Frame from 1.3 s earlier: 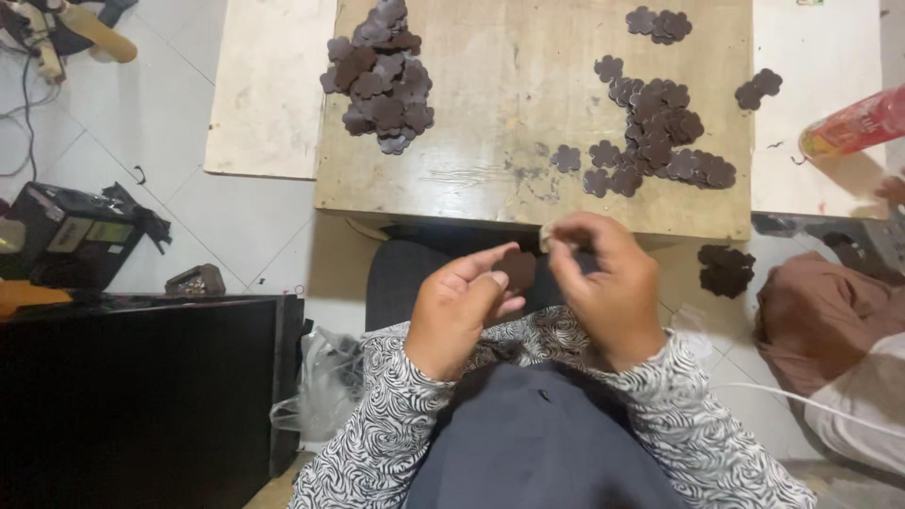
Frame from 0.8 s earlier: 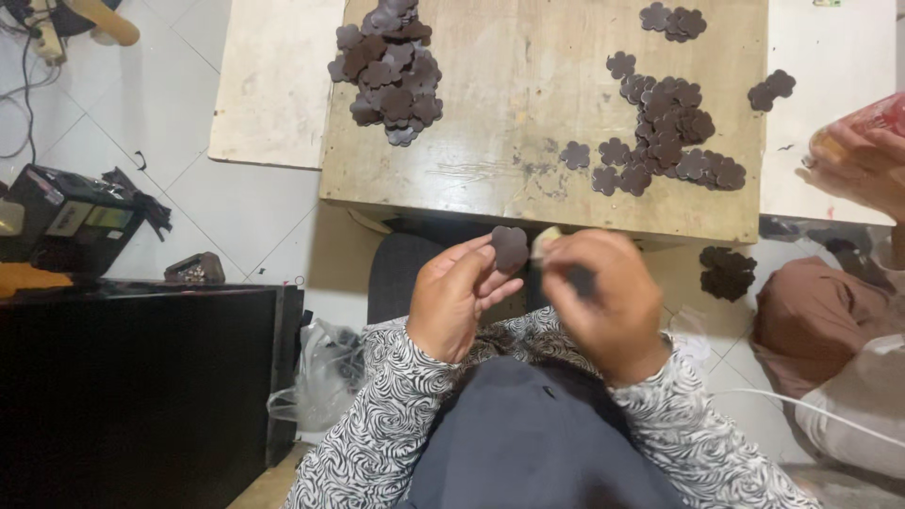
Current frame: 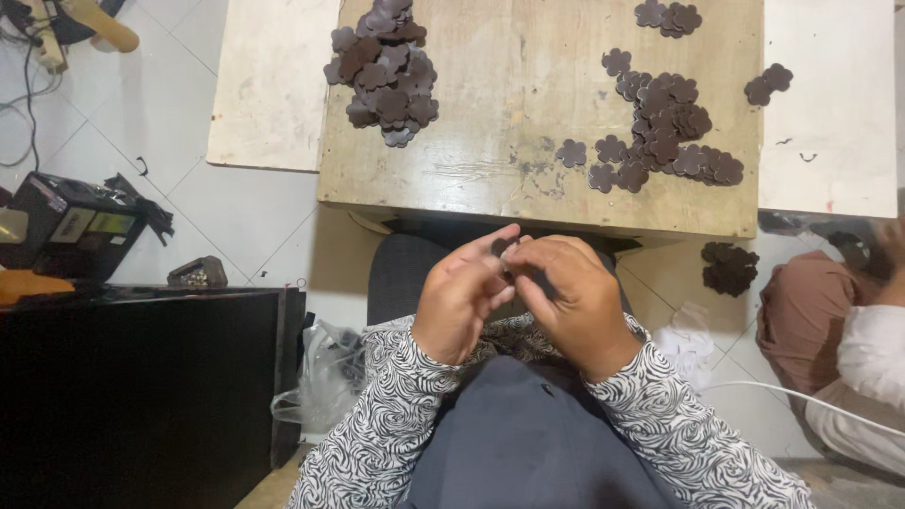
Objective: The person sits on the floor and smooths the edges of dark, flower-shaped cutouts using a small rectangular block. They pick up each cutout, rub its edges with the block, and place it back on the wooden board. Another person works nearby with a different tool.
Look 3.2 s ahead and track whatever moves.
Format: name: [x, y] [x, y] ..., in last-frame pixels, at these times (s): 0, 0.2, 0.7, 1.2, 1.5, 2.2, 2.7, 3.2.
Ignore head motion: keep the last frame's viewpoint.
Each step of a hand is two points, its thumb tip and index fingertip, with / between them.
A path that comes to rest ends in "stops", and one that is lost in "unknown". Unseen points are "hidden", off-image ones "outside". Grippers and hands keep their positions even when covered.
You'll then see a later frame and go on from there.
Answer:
small beige rectangular block: [495, 263] [541, 233] [518, 248] [507, 265] [536, 240] [515, 253] [532, 245] [507, 243]
left hand: [493, 259]/[514, 228] [499, 267]/[515, 235] [509, 271]/[526, 237] [512, 275]/[529, 238] [490, 265]/[512, 235] [481, 250]/[501, 227] [481, 244]/[498, 215] [496, 243]/[515, 213]
right hand: [522, 273]/[519, 254] [547, 246]/[552, 226] [534, 262]/[542, 245] [523, 269]/[532, 249] [548, 260]/[564, 239] [520, 266]/[529, 248] [538, 257]/[555, 240] [527, 259]/[540, 218]

